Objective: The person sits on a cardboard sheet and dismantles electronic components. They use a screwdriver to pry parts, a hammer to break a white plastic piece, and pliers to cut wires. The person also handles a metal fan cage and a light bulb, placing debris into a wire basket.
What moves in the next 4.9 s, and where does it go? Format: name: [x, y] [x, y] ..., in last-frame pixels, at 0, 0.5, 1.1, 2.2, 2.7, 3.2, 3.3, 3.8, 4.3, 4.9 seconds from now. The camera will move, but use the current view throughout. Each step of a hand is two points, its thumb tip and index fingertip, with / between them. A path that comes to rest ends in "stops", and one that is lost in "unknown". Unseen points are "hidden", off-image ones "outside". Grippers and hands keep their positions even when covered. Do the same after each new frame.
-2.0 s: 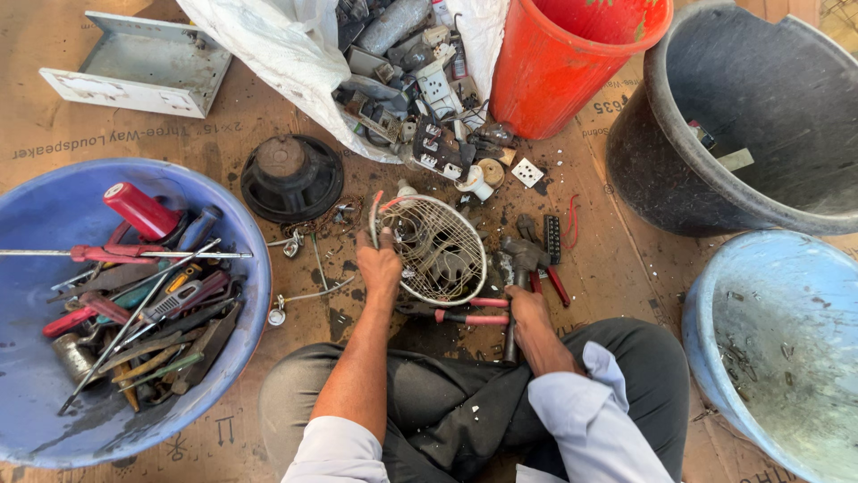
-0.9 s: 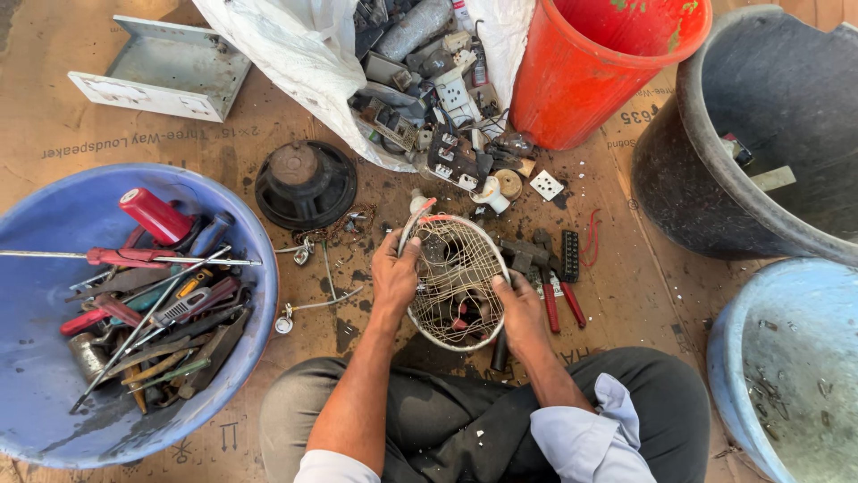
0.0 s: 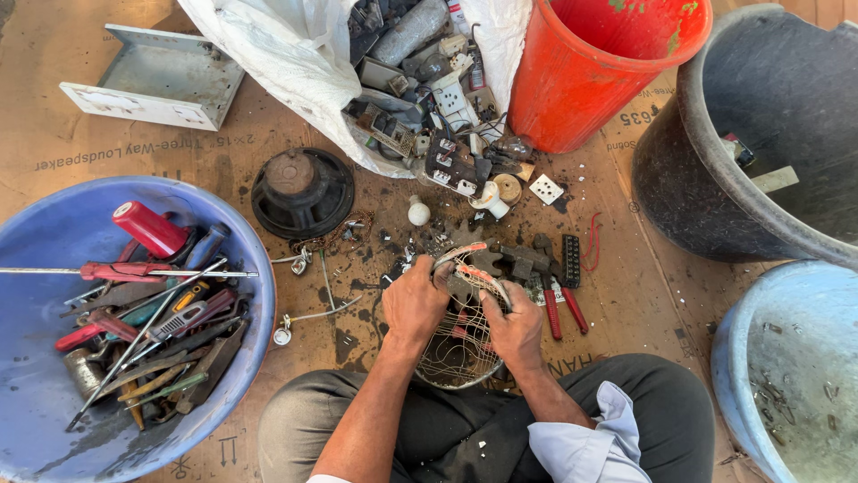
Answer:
round wire fan cage: [457, 326] [459, 334] [462, 349] [241, 352] outside outside outside hidden hidden hidden
left hand: [449, 265]/[430, 275] [444, 267]/[439, 272] [435, 280]/[430, 288] [186, 430]/[165, 419] outside outside outside outside [374, 301]/[381, 301] [394, 260]/[390, 269]
right hand: [484, 295]/[490, 286] [502, 278]/[495, 281] [500, 287]/[493, 303] [481, 307]/[479, 297] [465, 316]/[462, 309] [444, 337]/[445, 324] [444, 335]/[444, 324] [453, 339]/[455, 325] [470, 222]/[478, 206] [442, 195]/[452, 176]

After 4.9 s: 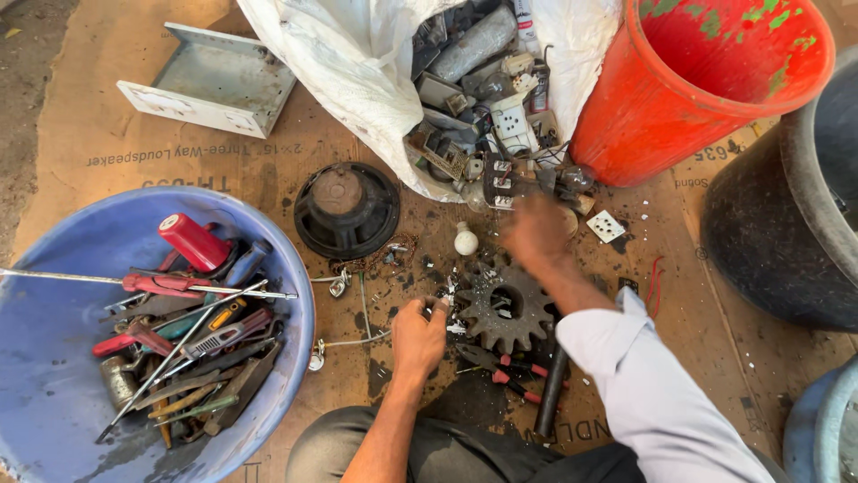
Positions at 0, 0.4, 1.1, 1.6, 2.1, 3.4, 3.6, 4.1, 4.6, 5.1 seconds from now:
black-handled hammer: [556, 369] [556, 369] [586, 362] [654, 409] [526, 370] [540, 366] [515, 341] [522, 348] [512, 351] [521, 336]
small white light bulb: [465, 240] [433, 269] [464, 325] [470, 323] [470, 329] [469, 327] [465, 325] [467, 322] stops
left hand: [444, 298]/[437, 305] [426, 285]/[433, 280] [469, 332]/[464, 309] [476, 333]/[468, 308] [476, 334]/[469, 308] [476, 332]/[467, 310] [475, 334]/[468, 310] [475, 333]/[465, 309] [475, 333]/[466, 311] [479, 333]/[477, 308]
right hand: [500, 225]/[512, 205] [435, 289]/[441, 253] [558, 347]/[567, 347] [607, 374]/[621, 337] [524, 370]/[539, 329] [532, 375]/[548, 335] [519, 364]/[536, 334] [522, 368]/[543, 334] [518, 375]/[532, 344] [523, 368]/[542, 339]

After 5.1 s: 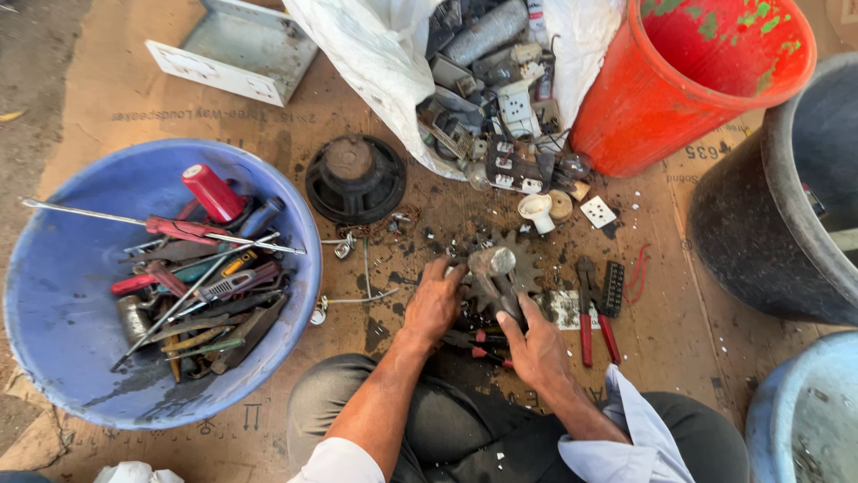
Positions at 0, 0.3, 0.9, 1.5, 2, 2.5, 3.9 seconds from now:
black-handled hammer: [500, 279] [503, 276] [499, 280] [510, 277] [501, 282] [507, 310] [509, 295]
small white light bulb: [456, 276] [454, 278] [457, 278] [455, 282] [456, 285] [437, 278] [417, 286]
left hand: [464, 289]/[464, 267] [455, 286]/[459, 261] [455, 291]/[454, 264] [458, 287]/[452, 266] [459, 289]/[452, 268] [441, 263]/[447, 254] [402, 250]/[422, 265]
right hand: [503, 318]/[521, 297] [505, 317]/[524, 298] [503, 322]/[520, 299] [506, 312]/[524, 288] [498, 315]/[519, 291] [498, 320]/[497, 323] [489, 310]/[501, 293]

